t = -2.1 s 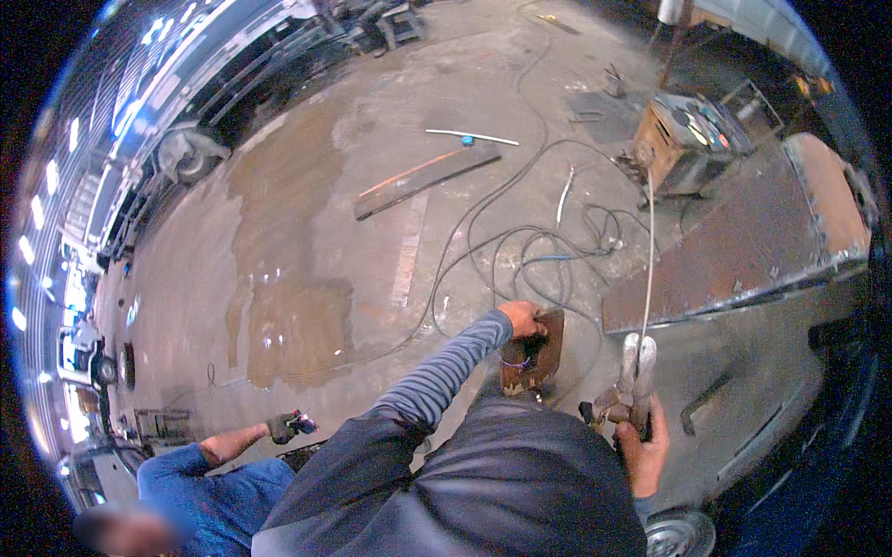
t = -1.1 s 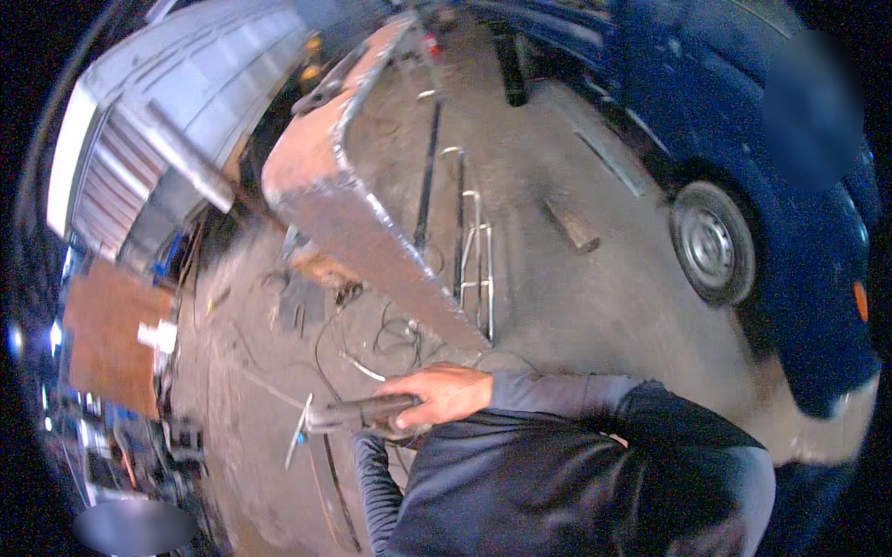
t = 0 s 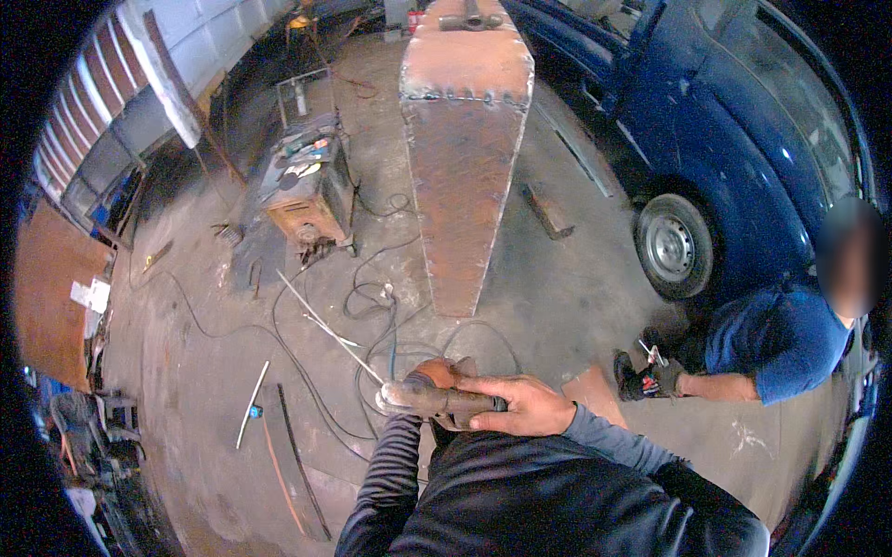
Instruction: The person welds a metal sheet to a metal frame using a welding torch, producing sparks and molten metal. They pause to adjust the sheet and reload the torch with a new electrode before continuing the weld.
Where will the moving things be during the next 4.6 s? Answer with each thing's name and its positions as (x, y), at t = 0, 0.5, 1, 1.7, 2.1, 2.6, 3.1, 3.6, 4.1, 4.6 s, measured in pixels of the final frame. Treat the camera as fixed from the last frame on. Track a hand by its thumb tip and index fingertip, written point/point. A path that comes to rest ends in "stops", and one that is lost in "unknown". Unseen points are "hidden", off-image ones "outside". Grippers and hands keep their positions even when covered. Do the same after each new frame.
brown handheld welding shield: (454, 404) (442, 405) (461, 429) (477, 436) (479, 437) (445, 411) (411, 397) (433, 373) (388, 365) (381, 365)
electrode holder with welding rod: (435, 401) (469, 378) (528, 375) (546, 393) (540, 404) (528, 365) (560, 300) (586, 237) (613, 277) (612, 306)
left hand: (443, 385)/(436, 371) (426, 387)/(416, 376) (443, 410)/(429, 400) (455, 418)/(441, 410) (454, 432)/(440, 423) (431, 406)/(421, 396) (396, 402)/(382, 395) (421, 386)/(398, 385) (386, 421)/(349, 415) (390, 437)/(346, 428)
right hand: (478, 427)/(463, 386) (515, 397)/(487, 360) (567, 388)/(539, 357) (584, 405)/(557, 376) (579, 414)/(552, 387) (565, 390)/(546, 350) (586, 331)/(572, 287) (606, 250)/(587, 216) (633, 301)/(614, 264) (630, 333)/(620, 292)

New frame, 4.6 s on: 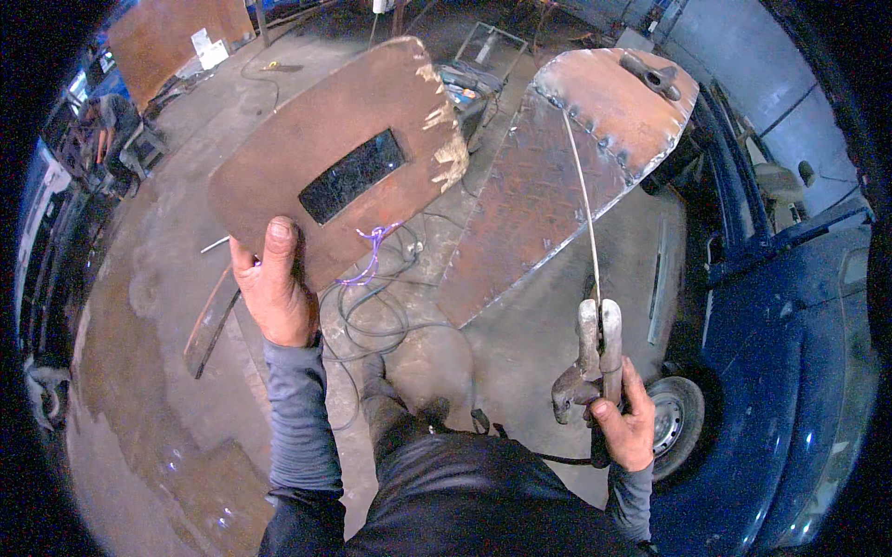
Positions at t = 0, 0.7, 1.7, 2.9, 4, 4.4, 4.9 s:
brown handheld welding shield: (341, 167) (338, 116) (233, 120) (375, 101) (192, 173) (183, 488) outside
electrode holder with welding rod: (599, 365) (603, 351) (599, 374) (591, 345) (598, 397) (552, 406) (418, 354)
left hand: (275, 222)/(259, 196) (244, 180)/(231, 153) (132, 209)/(132, 167) (288, 205)/(291, 139) (190, 306)/(121, 254) (172, 519)/(144, 369) outside/(178, 546)
right hand: (594, 407)/(618, 360) (595, 392)/(620, 343) (591, 418)/(617, 365) (588, 383)/(607, 340) (588, 448)/(600, 399) (560, 429)/(561, 369) (431, 382)/(439, 311)

